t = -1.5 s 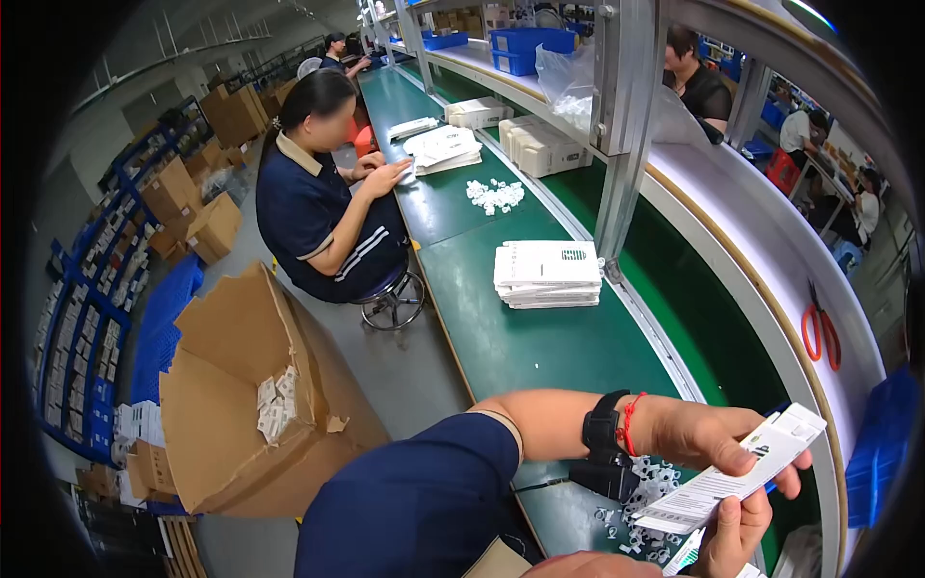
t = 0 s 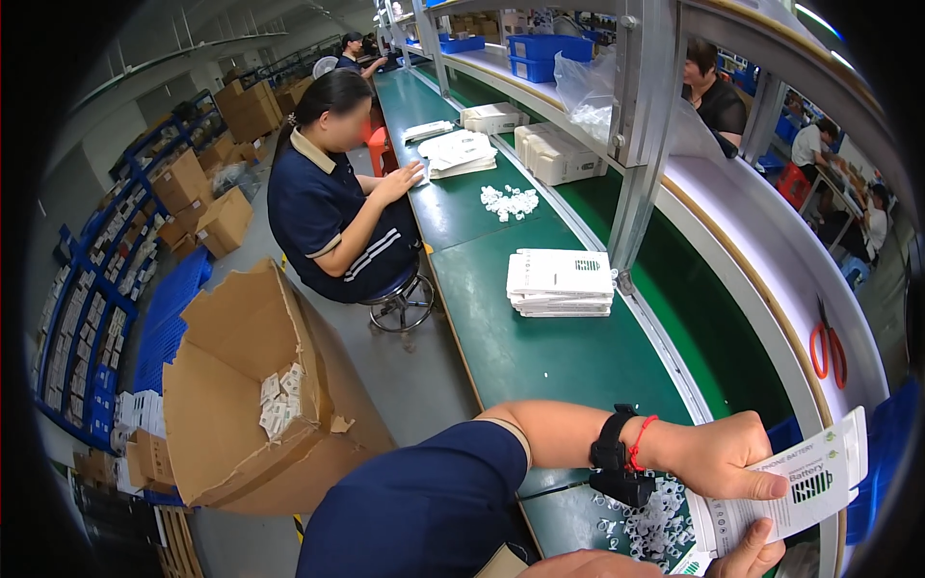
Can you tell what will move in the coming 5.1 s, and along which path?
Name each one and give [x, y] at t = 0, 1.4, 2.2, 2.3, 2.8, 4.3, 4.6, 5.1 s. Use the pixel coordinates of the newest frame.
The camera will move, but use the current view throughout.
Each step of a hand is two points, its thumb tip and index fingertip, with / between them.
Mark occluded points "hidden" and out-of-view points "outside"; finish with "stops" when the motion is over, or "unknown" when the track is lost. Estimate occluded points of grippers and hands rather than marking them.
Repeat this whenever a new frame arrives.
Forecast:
white battery packaging box: [781, 488] [778, 489] [766, 460] [761, 457] [746, 446] [686, 334] [567, 261] [560, 260]
white battery packaging box: [694, 565] [694, 565] [694, 565] [694, 565] [694, 565] [694, 565] [694, 565] outside
left hand: [777, 496]/[747, 494] [755, 497]/[788, 446] [741, 487]/[807, 436] [736, 483]/[802, 437] [723, 482]/[811, 441] [670, 368]/[691, 290] [566, 292]/[567, 240] [632, 426]/[647, 421]
right hand: [758, 518]/[744, 516] [798, 524]/[795, 525] [795, 502]/[804, 464] [792, 497]/[808, 462] [765, 490]/[784, 479] [783, 492]/[843, 477] [793, 532]/[832, 511] [701, 571]/[736, 572]

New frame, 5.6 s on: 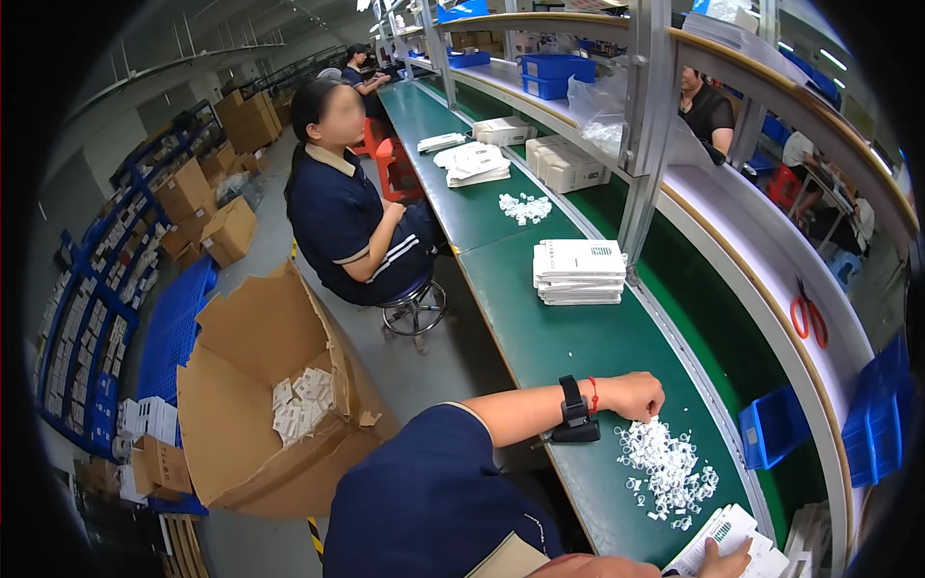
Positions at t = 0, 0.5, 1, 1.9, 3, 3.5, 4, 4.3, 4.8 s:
white battery packaging box: [714, 546] [744, 551] [777, 481] [724, 519] [757, 466] [763, 462] [736, 452] [731, 453] [723, 457]
small white plastic hang hook: [653, 418] [655, 411] [756, 411] [765, 453] [762, 450] [770, 449] [764, 419] [760, 402] [764, 454]
left hand: [643, 422]/[647, 416] [651, 405]/[653, 401] [753, 420]/[754, 408] [755, 451]/[760, 446] [755, 456]/[763, 446] [765, 444]/[766, 437] [762, 411]/[759, 410] [758, 405]/[755, 404] [764, 423]/[763, 421]
right hand: [709, 544]/[749, 542] [746, 563]/[760, 565] [798, 493]/[805, 469] [752, 521]/[763, 503] [766, 458]/[769, 458] [774, 458]/[777, 449] [762, 445]/[774, 427] [759, 443]/[779, 412] [760, 459]/[775, 428]

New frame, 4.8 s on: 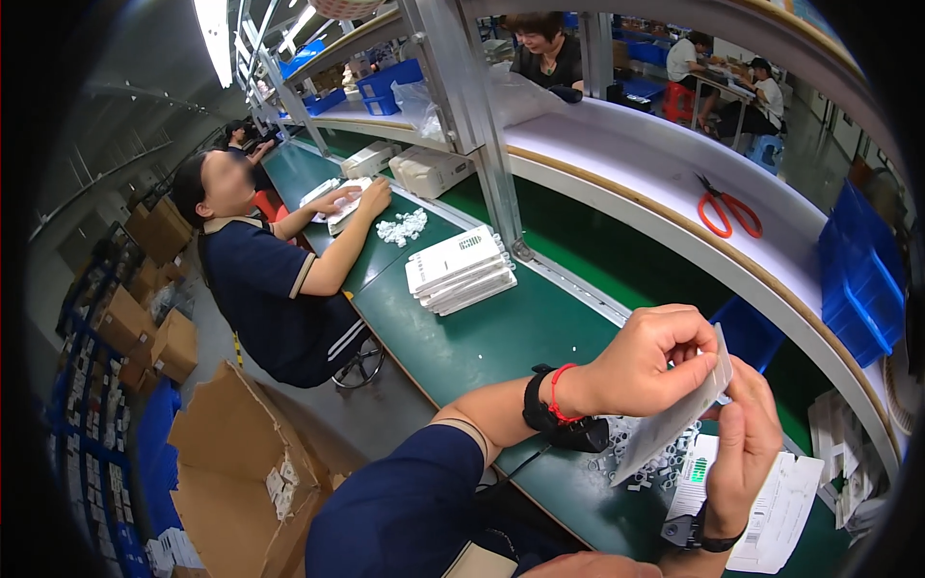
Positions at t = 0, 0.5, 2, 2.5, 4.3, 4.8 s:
white battery packaging box: [679, 410] [704, 412] [689, 379] [738, 349] [677, 349] [712, 353]
small white plastic hang hook: [721, 397] [737, 403] hidden hidden [748, 356] hidden
left hand: [708, 361]/[705, 360] [720, 434]/[742, 366] [635, 347]/[732, 327] [707, 318]/[721, 347] [694, 396]/[758, 323] [688, 391]/[731, 299]
right hand: [717, 405]/[724, 363] [745, 405]/[761, 385] [662, 415]/[664, 412] [723, 384]/[710, 380] [747, 365]/[749, 357] [764, 360]/[763, 367]

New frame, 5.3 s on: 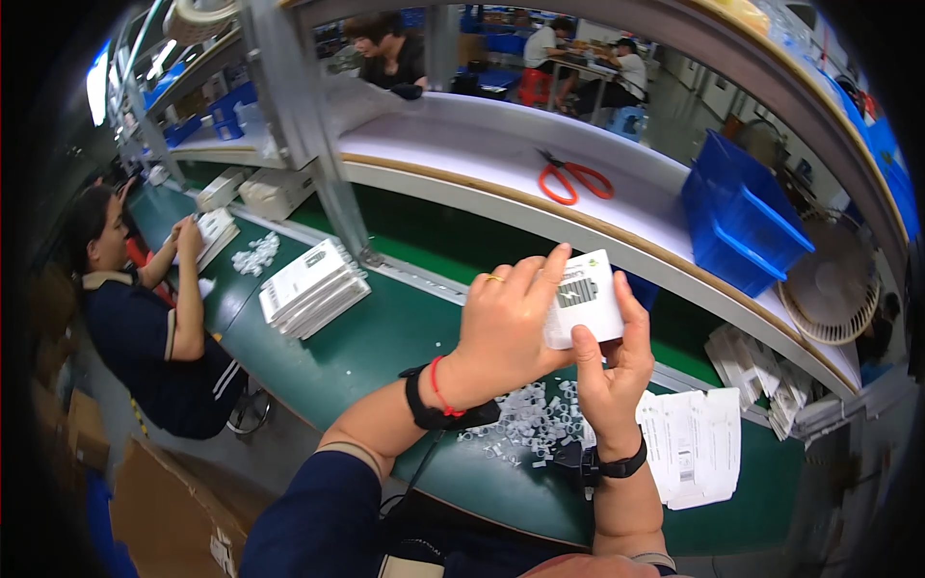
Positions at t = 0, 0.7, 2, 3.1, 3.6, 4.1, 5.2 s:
white battery packaging box: [567, 303] [310, 261] [303, 274] stops
white battery packaging box: [611, 441] [611, 441] [636, 435] [571, 365] [586, 350] [587, 348] [563, 352]
small white plastic hang hook: hidden hidden [534, 349] [572, 340] [581, 338] [583, 337] hidden
left hand: [574, 339]/[564, 245] [338, 291]/[306, 233] [525, 356]/[526, 345] [560, 350]/[571, 332] [585, 361]/[580, 334] [580, 351]/[570, 336] [551, 315]/[548, 310]
right hand: [581, 330]/[617, 280] [620, 336]/[638, 298] [647, 425]/[679, 393] [596, 350]/[593, 333] [603, 346]/[604, 341] [608, 340]/[605, 338] [586, 337]/[610, 268]

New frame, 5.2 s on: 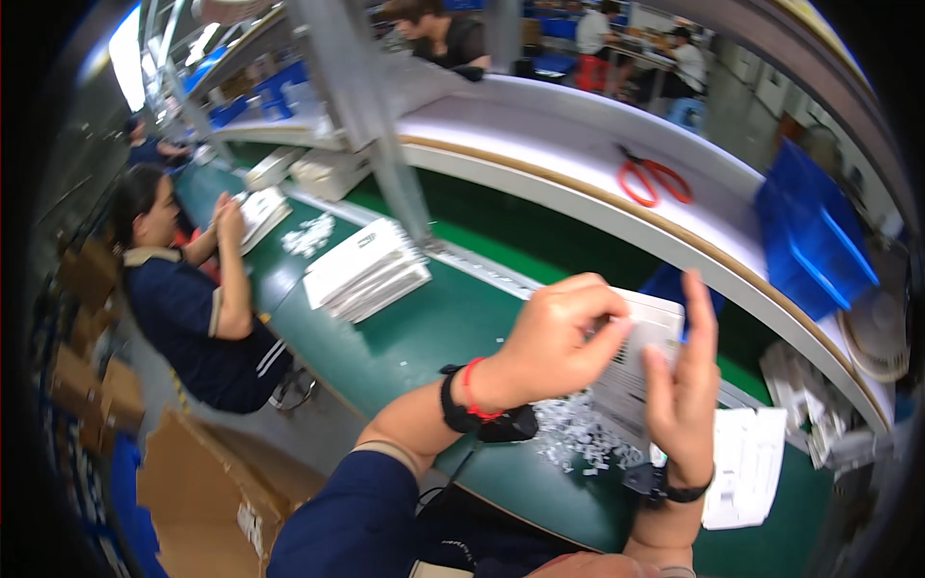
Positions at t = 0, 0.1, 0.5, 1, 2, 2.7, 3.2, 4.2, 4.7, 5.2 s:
white battery packaging box: [636, 367] [636, 366] [627, 379] [616, 364] [613, 396] [587, 314] [621, 360] [668, 378] [683, 355] [680, 351]
small white plastic hang hook: hidden hidden hidden [631, 338] hidden [580, 265] hidden hidden hidden hidden
left hand: [625, 324]/[623, 319] [626, 321]/[623, 315] [615, 318]/[613, 316] [616, 330]/[617, 329] [638, 374]/[640, 327] [577, 296]/[541, 252] [545, 418]/[685, 300] [660, 432]/[709, 338] [659, 349]/[619, 369] [654, 329]/[614, 358]
right hand: [658, 350]/[690, 281] [652, 350]/[661, 297] [635, 364]/[641, 315] [639, 387]/[650, 328] [676, 376]/[680, 375] [649, 357]/[644, 342] [645, 394]/[627, 373] [683, 338]/[666, 319] [698, 318]/[679, 301] [723, 312]/[704, 295]

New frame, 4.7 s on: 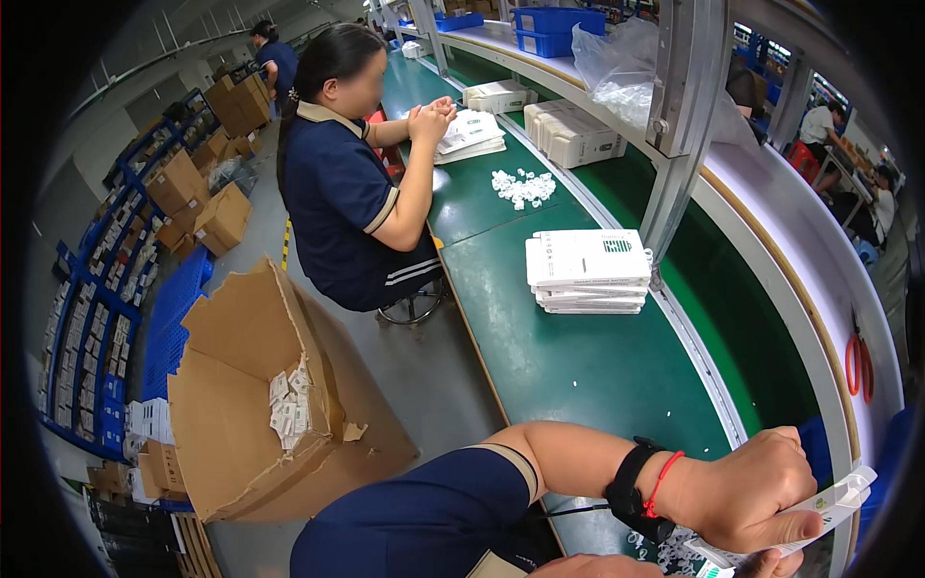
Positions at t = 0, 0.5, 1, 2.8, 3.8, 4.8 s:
white battery packaging box: [788, 520] [784, 512] [809, 508] [807, 510] [813, 489] [821, 484]
left hand: [813, 535]/[764, 519] [812, 511]/[768, 508] [801, 526]/[759, 513] [792, 524]/[756, 510] [805, 507]/[759, 503] [802, 500]/[761, 491]
right hand: [805, 488]/[798, 460] [818, 492]/[814, 465] [829, 497]/[827, 469] [820, 537]/[825, 540] [833, 490]/[866, 478] unknown

